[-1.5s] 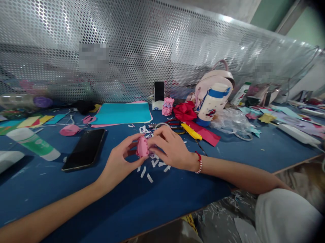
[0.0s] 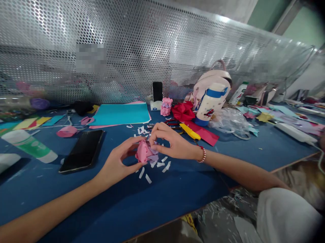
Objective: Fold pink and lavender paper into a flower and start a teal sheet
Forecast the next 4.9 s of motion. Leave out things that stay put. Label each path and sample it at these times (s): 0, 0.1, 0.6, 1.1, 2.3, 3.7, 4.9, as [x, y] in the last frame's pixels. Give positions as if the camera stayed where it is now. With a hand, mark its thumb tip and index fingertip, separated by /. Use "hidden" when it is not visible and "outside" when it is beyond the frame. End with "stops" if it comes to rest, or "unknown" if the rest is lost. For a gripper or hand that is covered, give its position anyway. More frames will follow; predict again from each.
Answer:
pink and lavender paper flower: [146, 153] [146, 152] [147, 152] [146, 151] [136, 143] [142, 148] [144, 153]
left hand: [146, 161]/[145, 140] [146, 162]/[146, 140] [147, 160]/[145, 139] [144, 158]/[146, 140] [132, 138]/[148, 139] [137, 142]/[154, 154] [148, 161]/[147, 144]
right hand: [151, 148]/[154, 148] [150, 149]/[153, 149] [151, 147]/[151, 147] [152, 140]/[148, 146] [153, 140]/[145, 137] [146, 149]/[147, 143] [148, 148]/[150, 147]

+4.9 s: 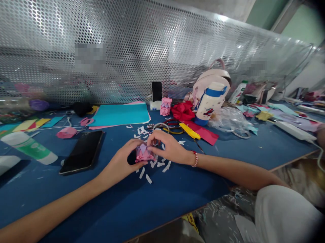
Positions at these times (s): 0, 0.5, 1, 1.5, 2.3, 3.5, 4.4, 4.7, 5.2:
left hand: [148, 161]/[147, 145] [148, 160]/[147, 151] [146, 160]/[146, 151] [143, 160]/[145, 147] [144, 162]/[143, 151] [138, 155]/[143, 150] stops
right hand: [148, 148]/[150, 147] [145, 154]/[146, 149] [147, 150]/[147, 149] [146, 156]/[147, 149] [146, 157]/[146, 151] [147, 158]/[148, 153] [148, 154]/[149, 152] [146, 156]/[147, 150] [147, 154]/[150, 150]

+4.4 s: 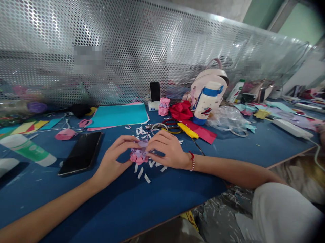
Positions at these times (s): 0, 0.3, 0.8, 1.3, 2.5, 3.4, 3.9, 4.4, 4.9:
pink and lavender paper flower: [140, 153] [140, 153] [141, 153] [140, 153] [140, 154] [138, 149] [135, 144] stops
left hand: [136, 153]/[141, 149] [136, 154]/[141, 149] [138, 153]/[142, 148] [137, 153]/[142, 149] [135, 157]/[140, 149] [138, 154]/[137, 144] [136, 150]/[133, 140] [135, 148]/[134, 136] [139, 152]/[133, 140]
right hand: [146, 154]/[147, 152] [144, 156]/[145, 150] [144, 154]/[148, 150] [145, 157]/[147, 150] [144, 154]/[146, 149] [147, 148]/[145, 142] [151, 150]/[139, 140] [148, 157]/[138, 137] [149, 157]/[136, 144]

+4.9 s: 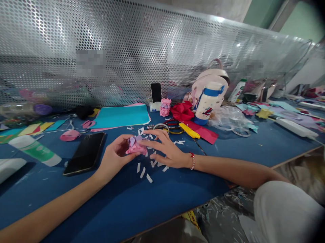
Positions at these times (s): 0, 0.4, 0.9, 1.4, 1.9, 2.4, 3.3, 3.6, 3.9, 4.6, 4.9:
pink and lavender paper flower: [136, 146] [139, 148] [137, 147] [132, 144] [131, 139] [142, 149] [144, 141] [142, 147] [137, 152] [125, 155] [131, 150]
left hand: [141, 152]/[135, 140] [141, 153]/[139, 141] [137, 148]/[137, 138] [128, 139]/[132, 141] [126, 136]/[130, 138] [135, 157]/[141, 148] [141, 153]/[139, 136] [138, 148]/[140, 136] [137, 144]/[141, 137] [127, 154]/[137, 147] [133, 153]/[145, 147]
right hand: [151, 157]/[138, 144] [149, 157]/[138, 152] [155, 146]/[149, 134] [151, 157]/[141, 136] [152, 150]/[145, 133] [149, 152]/[143, 135] [148, 151]/[150, 136] [147, 156]/[148, 140] [149, 158]/[149, 152] [144, 157]/[138, 142] [138, 148]/[128, 142]

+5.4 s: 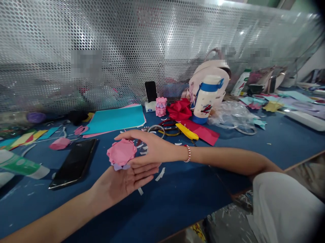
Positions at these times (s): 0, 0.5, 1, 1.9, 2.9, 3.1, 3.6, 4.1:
pink and lavender paper flower: [122, 154] [118, 150] [113, 165] [114, 160] [158, 94] stops
left hand: [138, 161]/[152, 160] [101, 167]/[106, 164] [88, 173]/[92, 170] [114, 170]/[113, 146] [97, 183]/[113, 172] [98, 182]/[113, 170] [99, 180]/[114, 168] [99, 181]/[114, 167]
right hand: [126, 167]/[113, 144] [123, 154]/[117, 142] [123, 173]/[108, 154] [119, 172]/[113, 152] [160, 96]/[161, 92] [161, 98]/[162, 93] [161, 97]/[161, 93] [161, 100]/[161, 95]

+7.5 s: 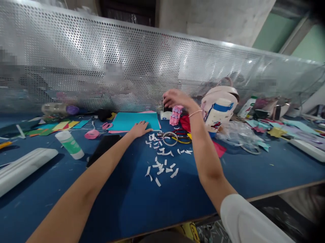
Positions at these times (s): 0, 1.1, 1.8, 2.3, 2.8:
right hand: [160, 101]/[158, 102] [156, 117]/[157, 119] [153, 116]/[153, 119] [151, 109]/[150, 111] [153, 113]/[153, 116]

